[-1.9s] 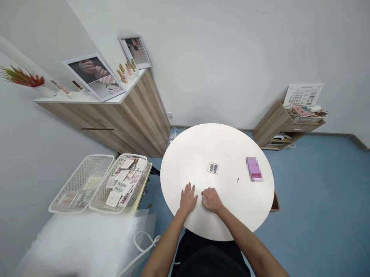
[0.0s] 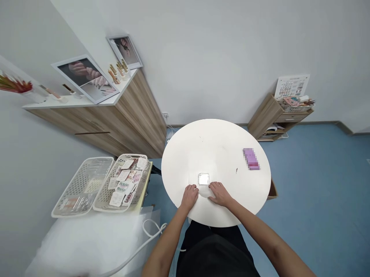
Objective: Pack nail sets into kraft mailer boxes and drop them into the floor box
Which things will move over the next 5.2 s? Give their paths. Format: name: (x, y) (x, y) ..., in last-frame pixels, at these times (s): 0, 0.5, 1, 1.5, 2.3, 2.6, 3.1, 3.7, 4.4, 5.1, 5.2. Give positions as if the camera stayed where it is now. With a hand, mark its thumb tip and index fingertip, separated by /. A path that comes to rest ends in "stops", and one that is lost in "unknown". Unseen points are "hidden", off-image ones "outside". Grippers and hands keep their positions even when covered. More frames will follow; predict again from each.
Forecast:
left hand: (196, 192)/(199, 192) (196, 184)/(198, 185) (201, 191)/(208, 182) (197, 185)/(204, 176) (199, 177)/(199, 175) (198, 176)/(199, 175) (197, 185)/(202, 177) (198, 190)/(203, 178) unknown
right hand: (209, 196)/(208, 188) (214, 181)/(214, 184) (213, 177)/(213, 179) (208, 184)/(204, 177) (208, 176)/(205, 172) (206, 175)/(204, 172) (215, 177)/(219, 174) (207, 183)/(202, 177) (211, 191)/(202, 180) (213, 183)/(205, 175) (210, 178)/(202, 172)

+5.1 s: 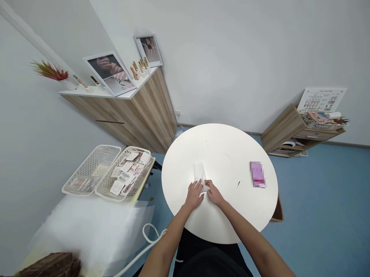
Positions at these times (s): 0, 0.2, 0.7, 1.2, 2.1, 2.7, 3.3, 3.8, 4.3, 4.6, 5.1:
left hand: (202, 193)/(204, 185) (202, 195)/(204, 187) (199, 190)/(203, 179) (198, 173)/(196, 168) (189, 181)/(190, 171) outside outside outside outside outside outside
right hand: (210, 192)/(203, 181) (208, 187)/(200, 178) (207, 188)/(200, 176) (203, 175)/(204, 176) (197, 168)/(197, 167) (120, 229)/(117, 225) outside outside outside outside (86, 258)/(71, 259)

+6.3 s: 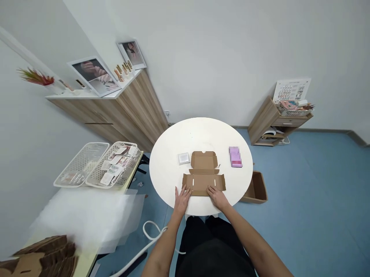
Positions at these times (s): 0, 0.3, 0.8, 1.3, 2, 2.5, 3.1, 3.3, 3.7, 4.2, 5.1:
left hand: (188, 196)/(194, 191) (191, 193)/(195, 188) (203, 189)/(207, 188) (203, 188)/(207, 189) (206, 189)/(206, 173) (205, 189)/(205, 173) (206, 191)/(205, 173) (206, 191)/(205, 173) (206, 193)/(204, 173) (206, 194)/(205, 173) (188, 190)/(190, 179)
right hand: (212, 195)/(206, 191) (211, 191)/(209, 193) (210, 184)/(209, 186) (215, 166)/(215, 165) (217, 169)/(216, 167) (214, 186)/(213, 177) (220, 184)/(221, 176) (226, 180)/(223, 182) (211, 181)/(213, 184) (214, 184)/(215, 182) (211, 194)/(207, 175)

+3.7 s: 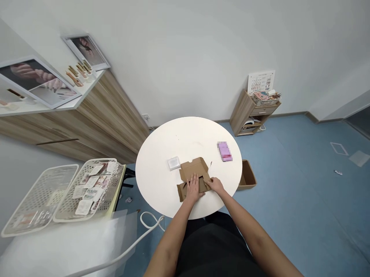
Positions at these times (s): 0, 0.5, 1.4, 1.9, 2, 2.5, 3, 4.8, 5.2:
translucent white foam wrap sheet: (173, 163) (173, 163) (173, 163) (173, 163) (173, 163) (173, 163) (173, 163) (199, 174) (199, 174)
kraft mailer box: (196, 178) (196, 178) (197, 179) (199, 178) (199, 177) (199, 175) (197, 167) stops
left hand: (204, 193)/(198, 174) (204, 194)/(199, 174) (185, 196)/(185, 184) (191, 190)/(181, 176) (193, 188)/(184, 178) (190, 185)/(190, 183) (171, 166)/(165, 166) (188, 166)/(185, 163) (186, 159)/(181, 156)
right hand: (206, 180)/(209, 183) (210, 182)/(210, 180) (209, 192)/(201, 175) (208, 192)/(201, 175) (208, 192)/(202, 175) (210, 191)/(202, 173) (207, 182)/(200, 165) (212, 157)/(214, 154) unknown

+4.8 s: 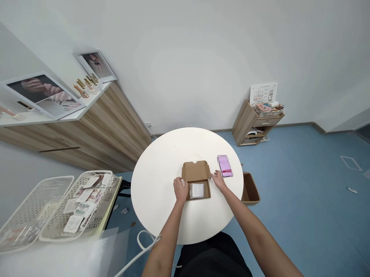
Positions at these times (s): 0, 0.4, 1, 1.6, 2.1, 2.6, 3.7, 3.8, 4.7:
kraft mailer box: (197, 181) (196, 180) (197, 189) (198, 195) (197, 189) (195, 190) (195, 191) (195, 191) (224, 197)
left hand: (186, 182)/(183, 178) (184, 174)/(179, 170) (185, 189)/(188, 180) (188, 211)/(188, 195) (186, 195)/(185, 189) (184, 186)/(183, 190) (182, 194)/(185, 188) (182, 196)/(185, 188) (213, 199)/(217, 190)

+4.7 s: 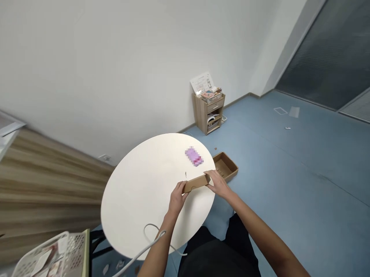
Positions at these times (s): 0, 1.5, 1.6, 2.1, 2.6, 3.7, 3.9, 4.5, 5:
kraft mailer box: (196, 183) (214, 164) (214, 165) (213, 166) (215, 163) hidden hidden hidden hidden
left hand: (188, 190)/(189, 181) (222, 172)/(219, 169) (222, 172)/(219, 169) (222, 172)/(219, 170) (229, 164)/(226, 161) (218, 230)/(212, 221) outside outside outside
right hand: (208, 183)/(203, 174) (219, 163)/(214, 162) (218, 164)/(214, 163) (215, 166)/(212, 163) (224, 162)/(221, 161) (208, 207)/(203, 207) (191, 227)/(189, 225) outside/(117, 274) outside

